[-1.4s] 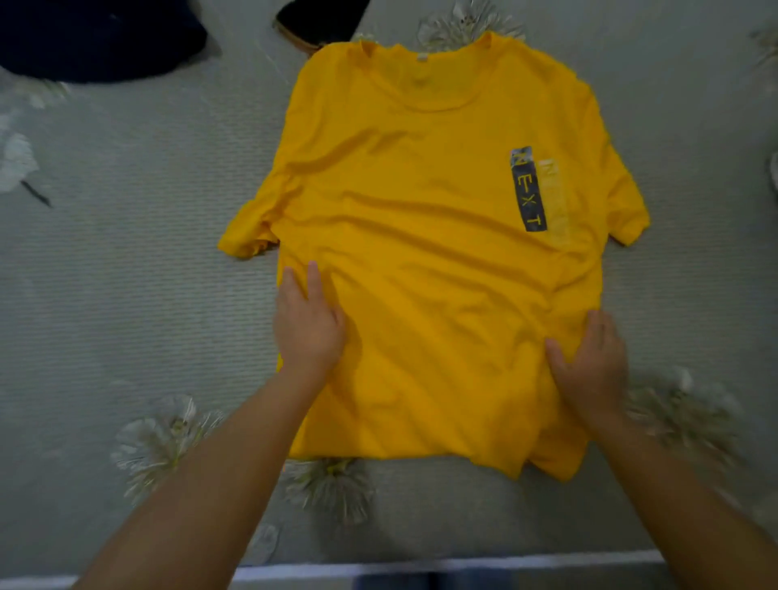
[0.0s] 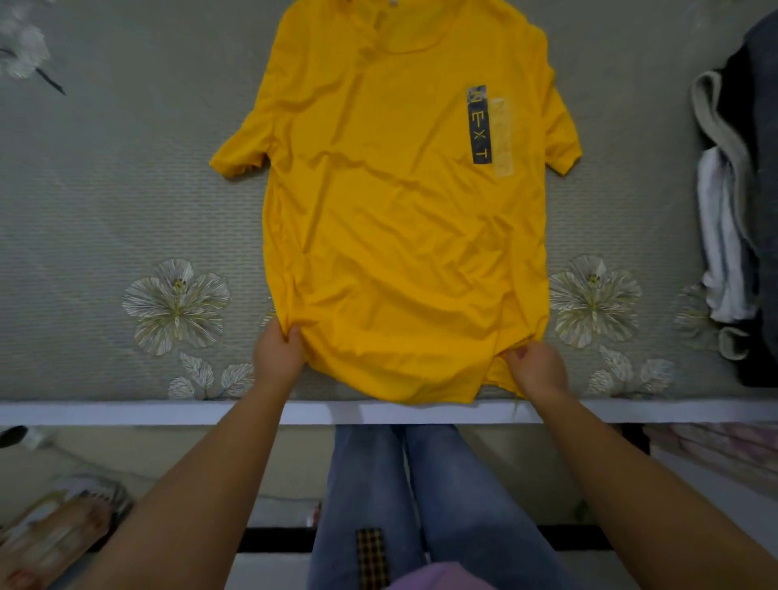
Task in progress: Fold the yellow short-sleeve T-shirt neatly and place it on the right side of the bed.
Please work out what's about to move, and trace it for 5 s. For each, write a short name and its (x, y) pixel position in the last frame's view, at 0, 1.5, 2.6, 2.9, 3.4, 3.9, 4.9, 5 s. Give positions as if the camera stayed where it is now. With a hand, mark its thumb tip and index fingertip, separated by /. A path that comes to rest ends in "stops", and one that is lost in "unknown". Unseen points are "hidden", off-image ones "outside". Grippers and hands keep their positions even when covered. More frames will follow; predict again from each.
yellow short-sleeve T-shirt: (407, 201) (405, 230) (430, 214) (459, 187) (444, 204) (438, 211) (412, 214) (401, 215)
left hand: (293, 326)/(297, 332) (388, 156)/(382, 134) (479, 109)/(467, 82) (479, 114)/(465, 85) (485, 108)/(469, 83) (481, 106)/(468, 80) (377, 157)/(362, 135) (352, 152)/(341, 140)
right hand: (514, 354)/(519, 372) (560, 159)/(592, 160) (573, 133)/(575, 159) (544, 134)/(533, 120) (510, 151)/(517, 121) (613, 99)/(605, 102) (445, 158)/(472, 144) (412, 165)/(430, 143)

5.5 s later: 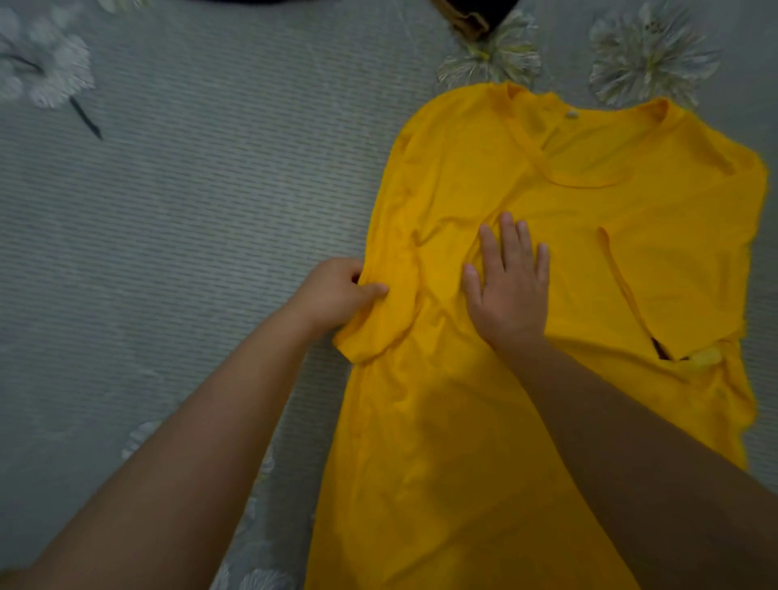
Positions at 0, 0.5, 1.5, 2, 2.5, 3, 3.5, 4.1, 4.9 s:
yellow short-sleeve T-shirt: (517, 389) (519, 366) (525, 368) (515, 363) (514, 358) (533, 363) (523, 376) (522, 352) (548, 338)
left hand: (384, 281)/(377, 278) (377, 263)/(375, 268) (391, 206)/(368, 222) (286, 140)/(289, 171) (348, 199)/(316, 159) (449, 221)/(447, 218) (403, 324)/(380, 308) (375, 306)/(383, 298) (326, 309)/(313, 295)
right hand: (465, 267)/(485, 225) (460, 266)/(482, 248) (499, 274)/(494, 246) (508, 289)/(523, 278) (510, 287)/(528, 276) (512, 284)/(530, 269) (500, 273)/(528, 256) (480, 213)/(492, 210) (430, 287)/(462, 248)

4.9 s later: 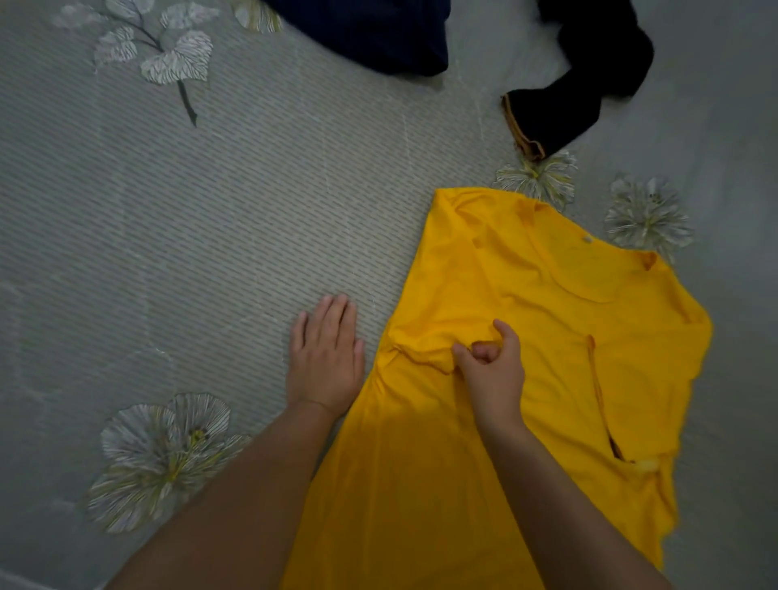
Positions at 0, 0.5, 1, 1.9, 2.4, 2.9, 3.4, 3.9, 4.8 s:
yellow short-sleeve T-shirt: (535, 420) (506, 424) (512, 417) (505, 496) (541, 545) (548, 575) (523, 569) outside (527, 548)
left hand: (359, 341)/(343, 323) (364, 337)/(346, 301) (358, 344)/(342, 314) outside outside outside outside outside (443, 341)/(420, 348)
right hand: (451, 347)/(485, 322) (460, 277)/(480, 264) (441, 205)/(446, 183) outside outside outside outside outside (728, 500)/(713, 491)

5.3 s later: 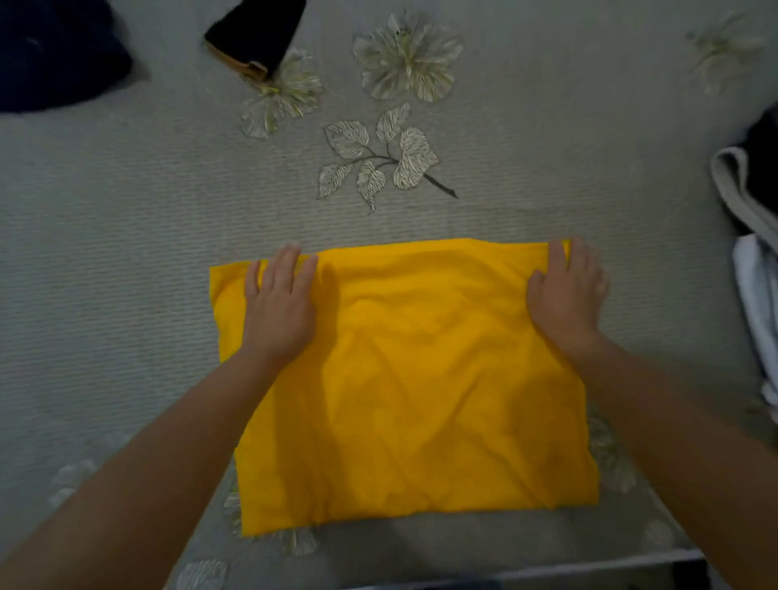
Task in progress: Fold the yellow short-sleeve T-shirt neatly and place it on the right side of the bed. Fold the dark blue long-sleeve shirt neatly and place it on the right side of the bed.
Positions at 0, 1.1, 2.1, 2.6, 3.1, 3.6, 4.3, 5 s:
yellow short-sleeve T-shirt: (413, 383) (464, 409) (390, 416) (384, 405) (386, 396) (484, 437) hidden outside
left hand: (304, 303)/(305, 264) (542, 308)/(554, 300) (247, 414)/(276, 392) (262, 456)/(302, 401) (308, 402)/(336, 368) (383, 402)/(392, 372) unknown
right hand: (540, 274)/(558, 241) (607, 442)/(609, 445) outside/(377, 583) outside/(366, 540) (381, 514)/(402, 468) (619, 504)/(649, 438) unknown

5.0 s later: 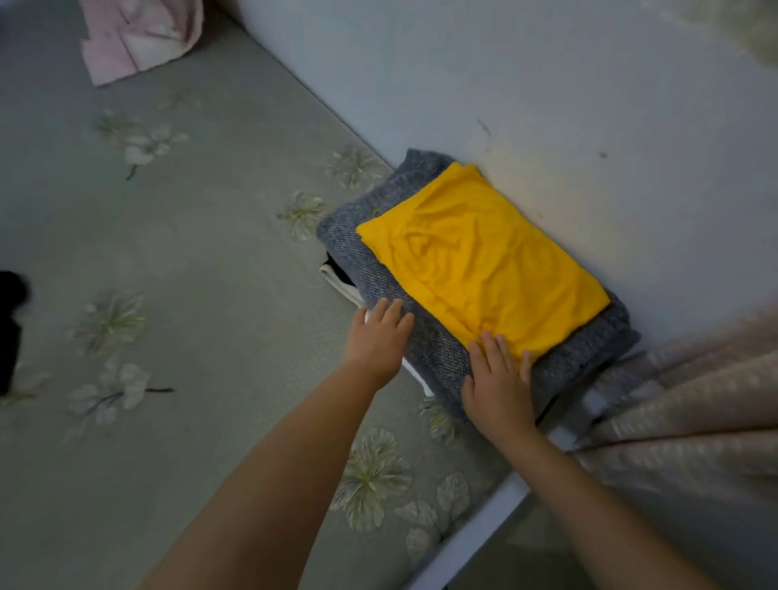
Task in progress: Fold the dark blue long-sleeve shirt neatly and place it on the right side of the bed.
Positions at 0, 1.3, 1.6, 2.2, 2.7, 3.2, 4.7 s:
yellow short-sleeve T-shirt: (484, 262) hidden hidden hidden hidden hidden (464, 222)
left hand: (395, 333)/(409, 302) outside outside outside outside outside outside
right hand: (466, 384)/(471, 345) outside outside outside outside outside (207, 460)/(177, 465)

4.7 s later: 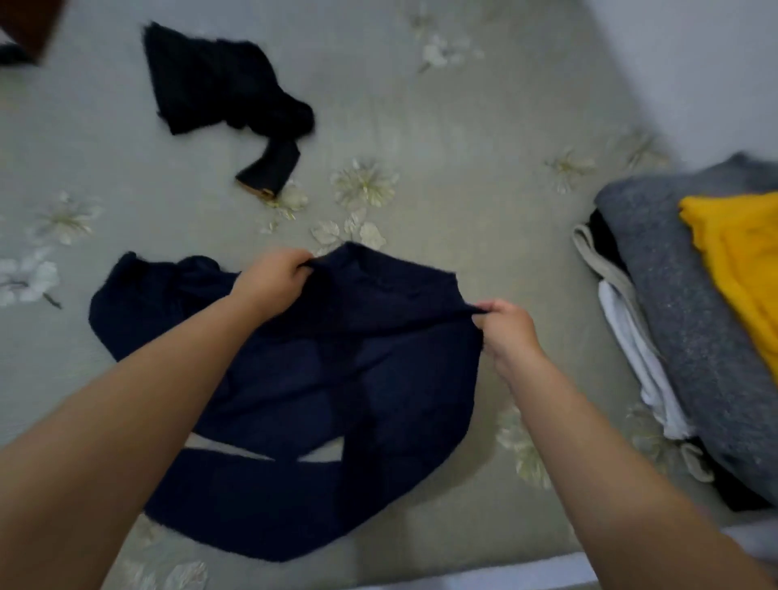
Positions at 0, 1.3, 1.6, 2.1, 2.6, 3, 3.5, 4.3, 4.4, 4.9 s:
dark blue long-sleeve shirt: (310, 371) hidden hidden (268, 489) (302, 319) (326, 325) (342, 383) (345, 359) (345, 354) (341, 333)

